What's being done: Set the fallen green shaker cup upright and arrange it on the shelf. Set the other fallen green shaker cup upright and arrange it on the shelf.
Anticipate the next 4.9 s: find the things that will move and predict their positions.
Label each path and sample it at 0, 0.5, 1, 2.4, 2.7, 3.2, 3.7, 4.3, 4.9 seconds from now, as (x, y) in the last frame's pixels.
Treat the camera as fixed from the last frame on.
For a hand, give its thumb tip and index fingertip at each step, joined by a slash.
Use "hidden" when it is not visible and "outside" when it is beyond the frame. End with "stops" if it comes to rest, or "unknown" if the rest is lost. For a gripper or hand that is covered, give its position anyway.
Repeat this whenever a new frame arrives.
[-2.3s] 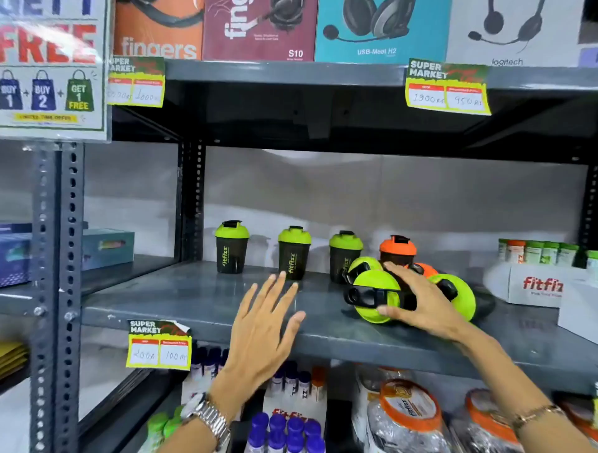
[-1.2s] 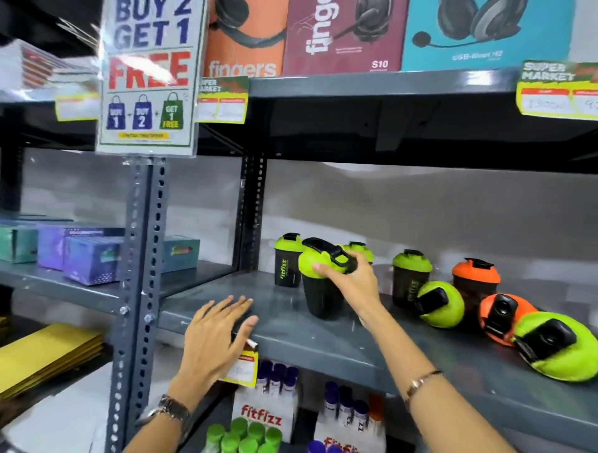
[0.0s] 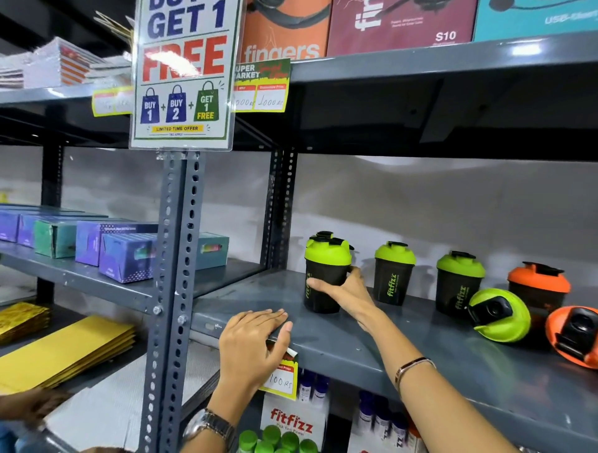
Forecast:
black shaker cup with green lid: hidden hidden hidden outside outside (486, 309) (418, 294) (407, 290) (407, 289)
left hand: (288, 324)/(288, 325) (286, 323)/(286, 323) (286, 323)/(286, 323) (496, 405)/(455, 379) (499, 407)/(459, 381) (395, 355)/(369, 346) (383, 362)/(368, 351) stops
right hand: (309, 282)/(338, 268) (313, 292)/(340, 271) (312, 298)/(338, 274) outside outside (462, 307)/(483, 268) (410, 270)/(431, 268) (387, 308)/(422, 283) (391, 317)/(415, 296)

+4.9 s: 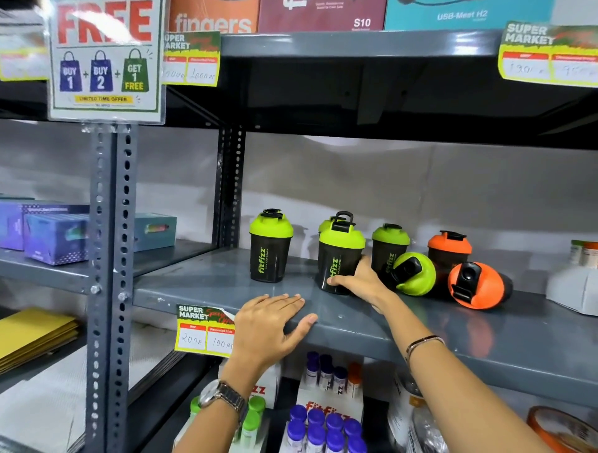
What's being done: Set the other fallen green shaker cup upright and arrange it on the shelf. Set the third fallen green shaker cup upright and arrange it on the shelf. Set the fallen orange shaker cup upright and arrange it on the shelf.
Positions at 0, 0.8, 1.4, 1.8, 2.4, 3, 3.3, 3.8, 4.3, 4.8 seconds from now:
black shaker cup with orange lid: (480, 285) (480, 285) (480, 285) (480, 285) (480, 285) (480, 285) (480, 285) (478, 285) (475, 278) (493, 282)
left hand: (312, 314)/(303, 307) (376, 336)/(360, 316) (379, 331)/(361, 320) (377, 336)/(360, 321) (377, 335)/(361, 321) (377, 336)/(361, 321) (377, 335)/(360, 321) (425, 349)/(403, 326) (427, 353)/(407, 331) (428, 352)/(406, 331)
right hand: (327, 281)/(349, 263) (417, 294)/(423, 244) (405, 281)/(410, 239) (420, 250)/(431, 243) (405, 280)/(422, 258) (399, 290)/(417, 265) (403, 291)/(415, 267) (469, 291)/(482, 244) (470, 301)/(468, 254) (493, 257)/(509, 256)

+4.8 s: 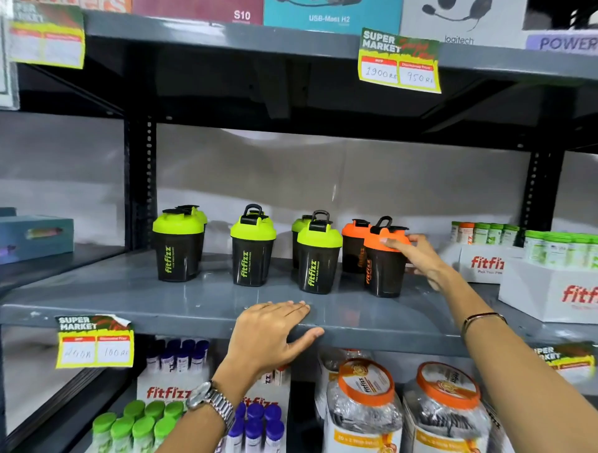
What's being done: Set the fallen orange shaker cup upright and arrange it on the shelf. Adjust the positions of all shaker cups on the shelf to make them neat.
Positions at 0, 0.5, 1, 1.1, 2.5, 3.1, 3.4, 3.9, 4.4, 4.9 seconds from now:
black shaker cup with green lid: (252, 249) (252, 249) (252, 249) (252, 249) (252, 249) (252, 249) (252, 249) (252, 250) (239, 248) (238, 247)
black shaker cup with orange lid: (385, 261) (385, 260) (378, 260) (377, 259) (374, 259) stops
left hand: (320, 329)/(307, 313) (319, 330)/(308, 313) (320, 329)/(308, 313) (320, 329)/(308, 313) (328, 279)/(294, 260) (327, 279)/(286, 249) (248, 260)/(224, 236) (195, 267)/(151, 245) (176, 263)/(147, 242) (176, 266)/(147, 243)
right hand: (383, 239)/(398, 237) (370, 267)/(403, 248) (364, 275)/(393, 260) (361, 275)/(394, 260) (366, 280)/(388, 265) (369, 273)/(400, 256) (357, 257)/(365, 236) (236, 275)/(275, 260) (223, 269)/(255, 259) (225, 268)/(253, 258)

